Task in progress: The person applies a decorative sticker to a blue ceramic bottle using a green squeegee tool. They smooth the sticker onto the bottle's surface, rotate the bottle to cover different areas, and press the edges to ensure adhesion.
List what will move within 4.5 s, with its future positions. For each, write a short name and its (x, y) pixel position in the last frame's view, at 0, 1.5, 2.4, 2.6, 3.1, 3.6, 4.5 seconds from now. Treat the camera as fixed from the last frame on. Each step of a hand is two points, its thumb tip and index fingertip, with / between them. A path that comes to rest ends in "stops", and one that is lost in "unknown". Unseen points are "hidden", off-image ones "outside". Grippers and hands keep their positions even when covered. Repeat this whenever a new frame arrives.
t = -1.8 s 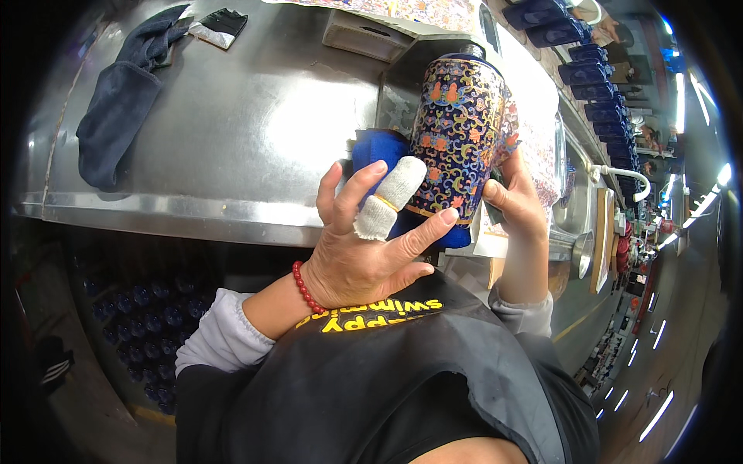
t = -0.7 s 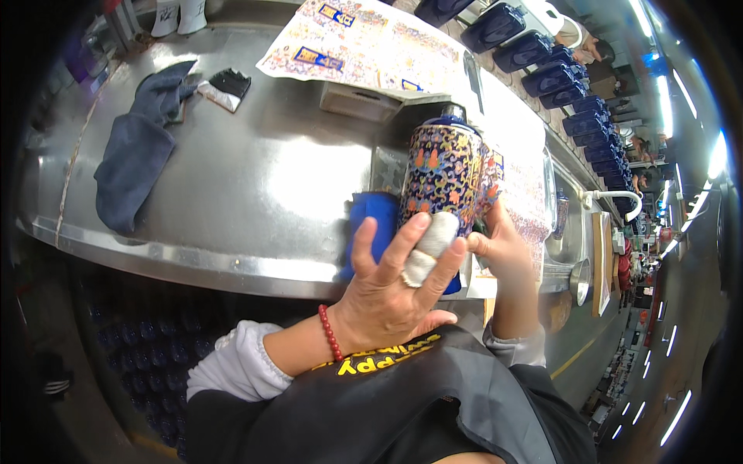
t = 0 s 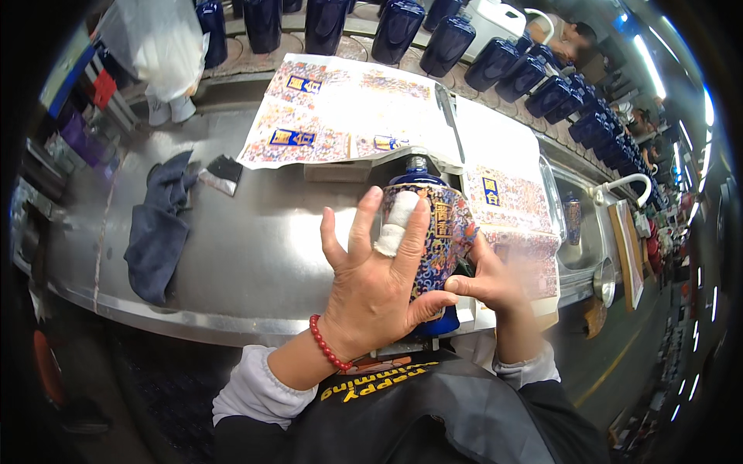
blue ceramic bottle with patterned decal: (427, 238) (421, 248) (418, 251) (416, 248) (420, 246) (407, 245) (410, 238)
green squeegee: (462, 269) hidden hidden hidden (423, 316) (478, 278) hidden
left hand: (454, 295)/(413, 202) (435, 266)/(403, 182) (419, 298)/(407, 183) (415, 304)/(405, 186) (401, 338)/(373, 226) (406, 314)/(386, 240) (390, 304)/(422, 293)
right hand: (444, 286)/(446, 215) (430, 274)/(435, 202) unknown

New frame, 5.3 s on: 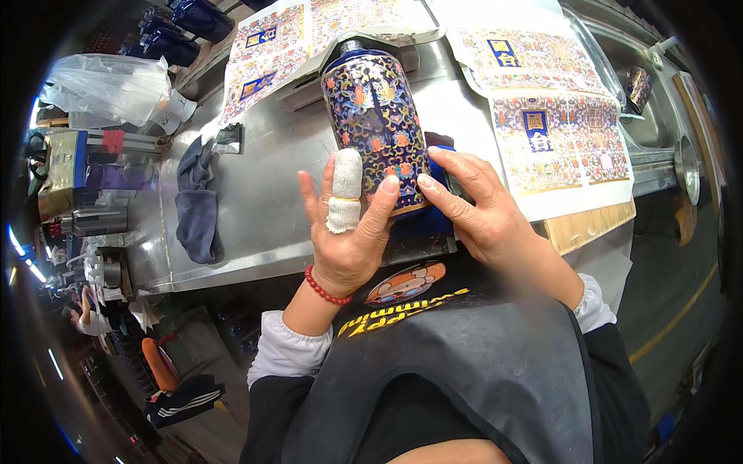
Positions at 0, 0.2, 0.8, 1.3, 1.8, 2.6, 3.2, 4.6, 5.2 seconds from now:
left hand: (381, 210)/(396, 181) (395, 219)/(399, 188) (424, 227)/(354, 124) (432, 185)/(346, 84) (427, 153)/(334, 63) unknown
right hand: (452, 207)/(419, 178) (451, 208)/(420, 179) (451, 204)/(428, 169) (458, 197)/(428, 156) (455, 198)/(424, 155) (445, 191)/(419, 139) (444, 193)/(417, 138) (428, 180)/(398, 104) (418, 181)/(395, 102)

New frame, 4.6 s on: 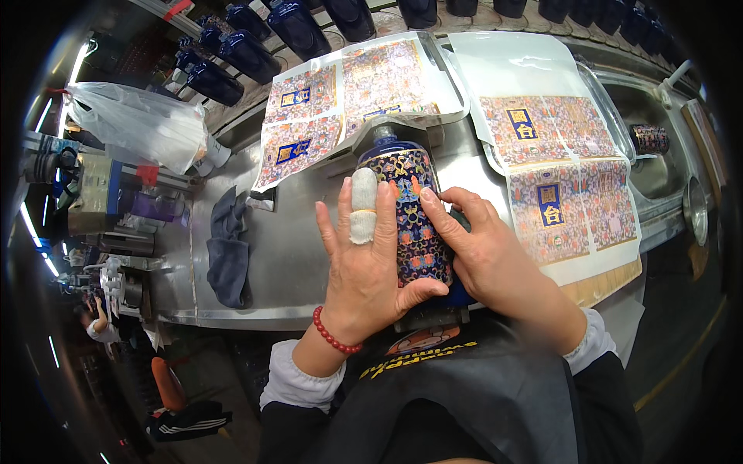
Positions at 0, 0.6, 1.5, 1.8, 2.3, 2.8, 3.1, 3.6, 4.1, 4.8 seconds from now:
green squeegee: hidden hidden hidden (434, 169) (471, 168) (467, 172) (454, 156) hidden hidden hidden
left hand: (449, 293)/(381, 185) (445, 285)/(387, 182) (455, 301)/(424, 205) (460, 305)/(434, 215) (428, 273)/(388, 174) (415, 234)/(382, 162) (421, 238)/(385, 161) (425, 252)/(386, 163) (424, 267)/(388, 164) (422, 265)/(401, 178)
right hand: (447, 257)/(424, 192) (438, 259)/(422, 192) (449, 250)/(427, 191) (444, 184)/(443, 157) (466, 159)/(471, 144) (463, 172)/(464, 150) (468, 170)/(448, 140) (462, 201)/(422, 159) (457, 272)/(442, 210) (449, 286)/(436, 236)

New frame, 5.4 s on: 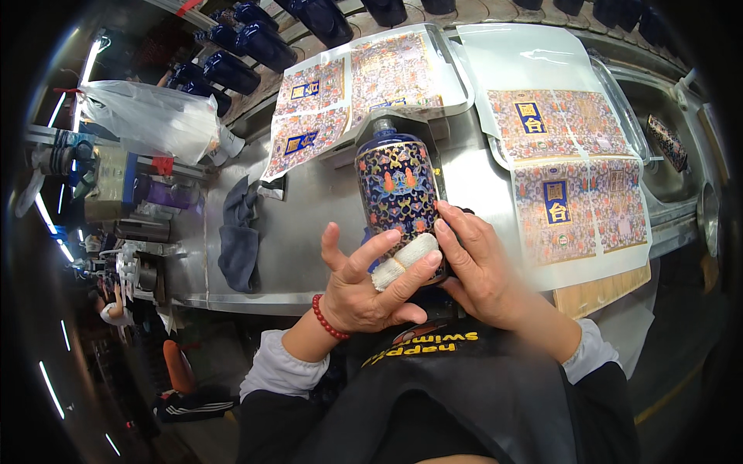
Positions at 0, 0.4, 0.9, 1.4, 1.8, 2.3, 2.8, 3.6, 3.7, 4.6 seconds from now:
green squeegee: hidden hidden (456, 236) (455, 236) hidden hidden hidden (466, 269) (466, 268) hidden
left hand: (430, 322)/(433, 260) (412, 312)/(393, 244) (431, 306)/(401, 230) (433, 302)/(400, 228) (440, 309)/(426, 245) (438, 315)/(423, 259) (422, 315)/(406, 265) (421, 316)/(404, 266) (421, 315)/(405, 267) (431, 314)/(395, 246)
right hand: (448, 274)/(438, 222) (449, 276)/(434, 223) (446, 277)/(429, 226) (445, 275)/(423, 228) (448, 276)/(431, 219) (450, 274)/(434, 215) (448, 278)/(426, 238) (447, 303)/(427, 272) (445, 306)/(426, 273) (451, 284)/(426, 248)

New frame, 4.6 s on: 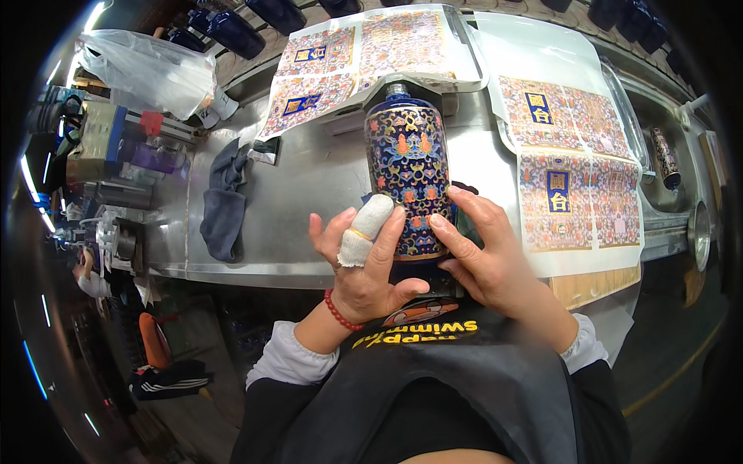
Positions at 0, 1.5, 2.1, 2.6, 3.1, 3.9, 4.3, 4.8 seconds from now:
green squeegee: hidden (441, 214) (459, 219) (480, 215) (468, 212) stops
left hand: (431, 291)/(397, 216) (443, 275)/(404, 203) (444, 277)/(408, 203) (440, 276)/(422, 199) (433, 260)/(392, 186) (411, 240)/(383, 181) (407, 229)/(387, 181) (400, 223)/(388, 181)
right hand: (450, 262)/(432, 220) (450, 245)/(444, 216) (467, 236)/(459, 207) (473, 224)/(473, 193) (466, 206)/(462, 170) stops

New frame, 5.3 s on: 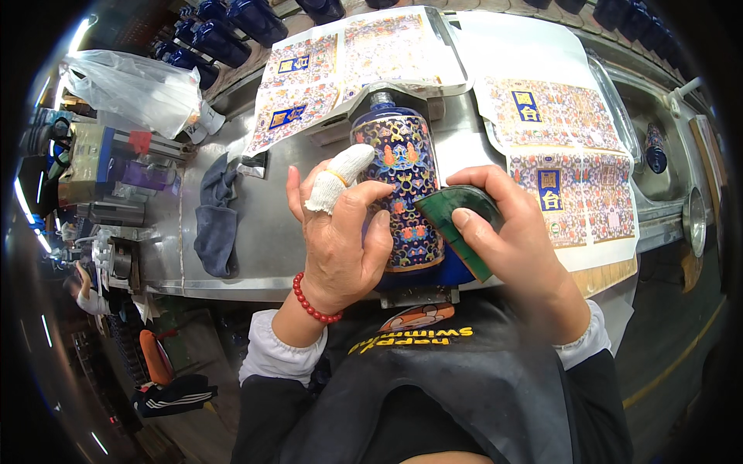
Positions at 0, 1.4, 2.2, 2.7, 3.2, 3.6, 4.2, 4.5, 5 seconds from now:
left hand: (378, 219)/(387, 188) (380, 222)/(384, 194) (384, 231)/(407, 214) (397, 236)/(404, 217) (394, 235)/(402, 217) (396, 235)/(402, 216) (396, 235)/(402, 216) (396, 235)/(403, 216) (407, 245)/(384, 197)

